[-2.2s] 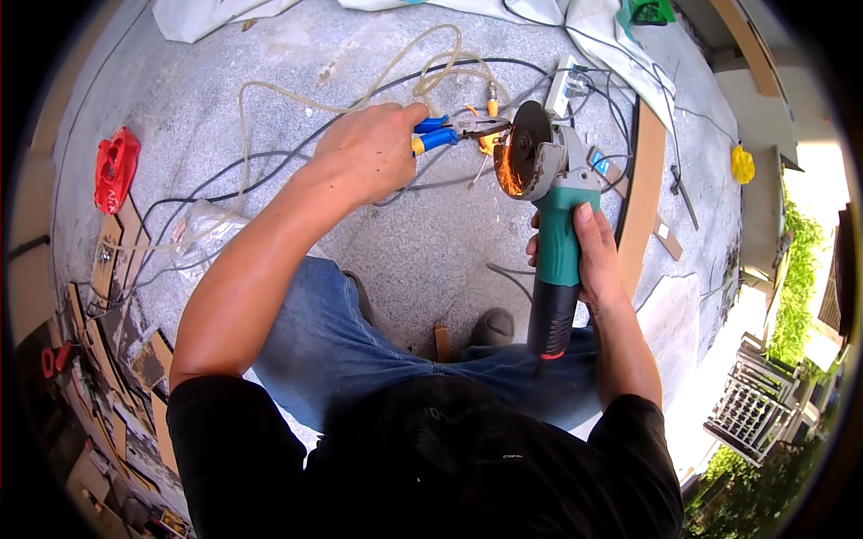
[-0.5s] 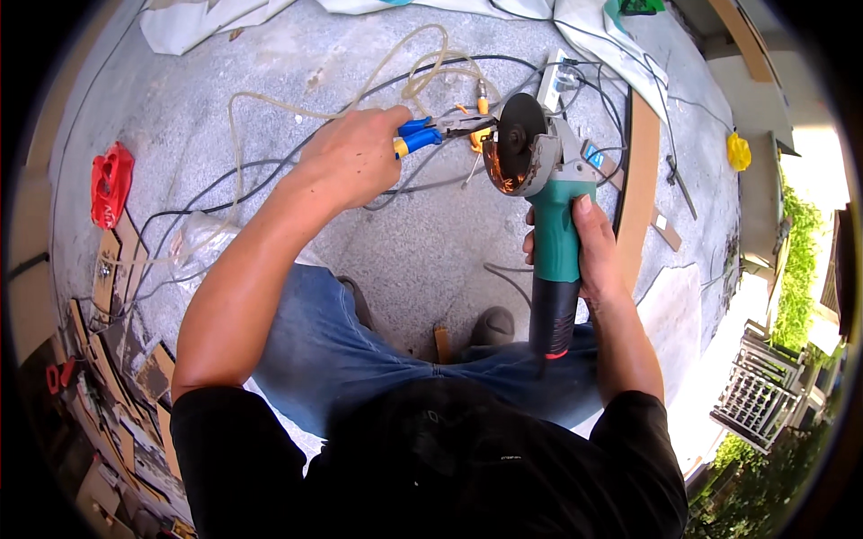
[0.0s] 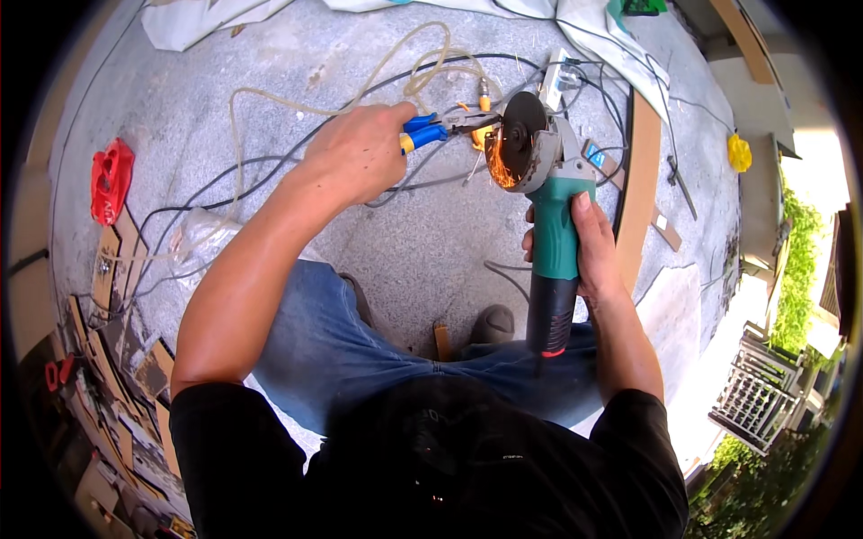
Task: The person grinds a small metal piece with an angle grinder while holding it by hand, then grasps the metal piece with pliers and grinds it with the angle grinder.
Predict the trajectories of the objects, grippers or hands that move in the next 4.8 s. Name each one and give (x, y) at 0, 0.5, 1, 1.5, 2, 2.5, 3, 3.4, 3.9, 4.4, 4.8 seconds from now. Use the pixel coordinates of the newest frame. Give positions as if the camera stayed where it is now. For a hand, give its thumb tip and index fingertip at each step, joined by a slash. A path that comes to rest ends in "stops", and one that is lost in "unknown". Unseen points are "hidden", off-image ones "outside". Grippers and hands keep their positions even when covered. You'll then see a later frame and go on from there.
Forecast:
green angle grinder: (556, 209) (552, 207) (583, 207) (600, 221) (589, 223) (585, 225) (576, 225) (569, 221) (577, 219) (579, 230) (577, 230)
pliers with blue and yellow handles: (440, 129) (439, 128) (425, 115) (428, 119) (433, 125) (434, 128) (439, 134) (436, 135) stops
small metal piece: (499, 119) (498, 119) (488, 100) (493, 121) (496, 128) (502, 129) (505, 137) (499, 138) (493, 138) (492, 144) (491, 147)
left hand: (385, 151)/(401, 130) (385, 150)/(401, 129) (380, 138)/(395, 115) (412, 152)/(414, 121) (411, 149)/(419, 117) (399, 149)/(416, 124) (396, 150)/(415, 130) (391, 150)/(412, 133) (400, 155)/(412, 131) (398, 157)/(412, 133) (398, 159)/(410, 138)
right hand: (582, 193)/(542, 191) (580, 189)/(537, 193) (626, 195)/(568, 183) (639, 215)/(584, 194) (622, 221)/(570, 201) (615, 220)/(573, 198) (600, 216)/(563, 200) (590, 207)/(555, 199) (618, 202)/(562, 205) (614, 208)/(562, 212) (610, 207)/(560, 209)

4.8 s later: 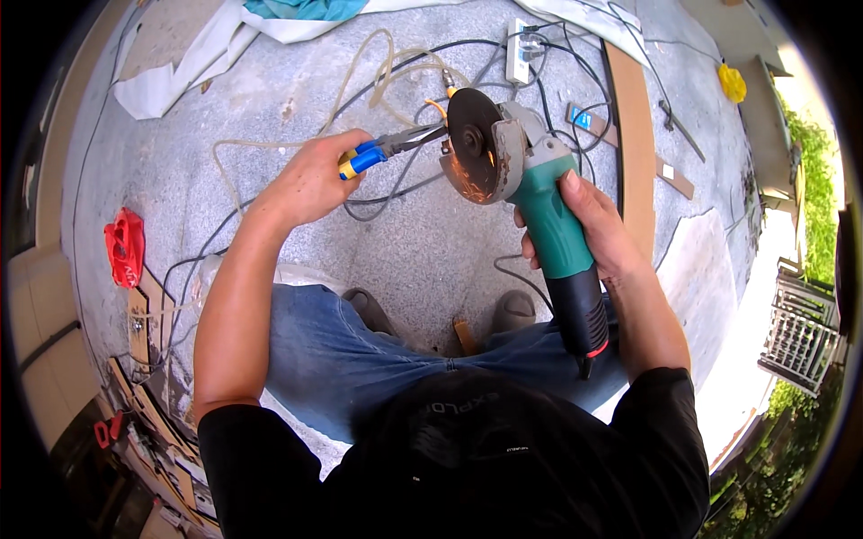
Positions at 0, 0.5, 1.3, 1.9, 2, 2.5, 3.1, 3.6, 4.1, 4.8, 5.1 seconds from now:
green angle grinder: (545, 202) (555, 192) (543, 200) (536, 196) (536, 196) (529, 194) (581, 184) (559, 215) (543, 225) (534, 225) (534, 227)
pliers with blue and yellow handles: (384, 147) (380, 145) (391, 140) (395, 140) (396, 140) (395, 142) (344, 115) (349, 117) (356, 133) (362, 141) (362, 146)
small metal piece: (446, 139) (442, 140) (452, 128) (456, 123) (456, 123) (452, 126) (406, 106) (421, 114) (429, 136) (430, 146) (427, 154)
left hand: (359, 175)/(366, 152) (358, 173)/(366, 146) (361, 169)/(369, 146) (359, 168)/(372, 147) (359, 167)/(372, 146) (352, 170)/(367, 144) (323, 120)/(328, 99) (323, 112)/(329, 96) (319, 131)/(327, 112) (320, 136)/(332, 117) (323, 138)/(337, 120)
right hand: (570, 169)/(525, 183) (587, 162)/(534, 175) (562, 179)/(528, 177) (553, 175)/(523, 177) (553, 175)/(522, 179) (546, 172)/(518, 173) (645, 189)/(551, 183) (597, 216)/(540, 185) (566, 225)/(532, 187) (553, 228)/(527, 175) (550, 231)/(523, 181)

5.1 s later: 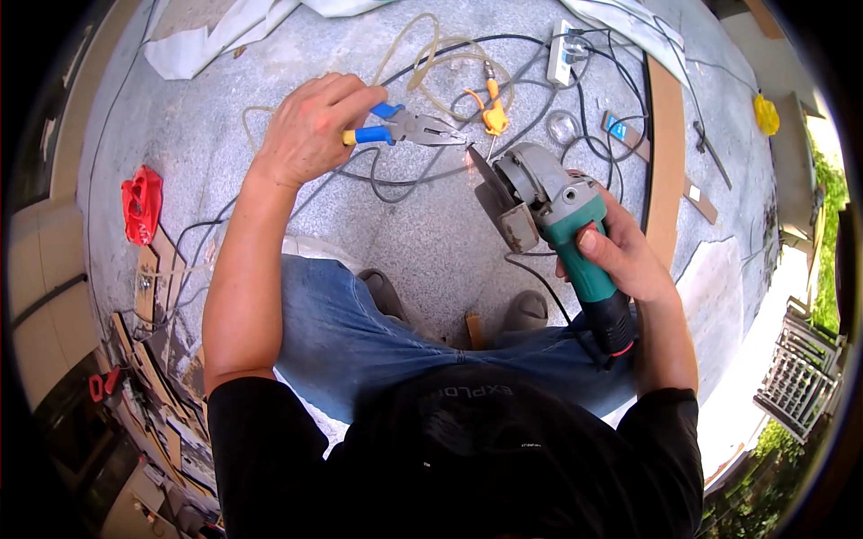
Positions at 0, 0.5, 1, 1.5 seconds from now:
small metal piece: (467, 144) (458, 131) (467, 142) (454, 125)

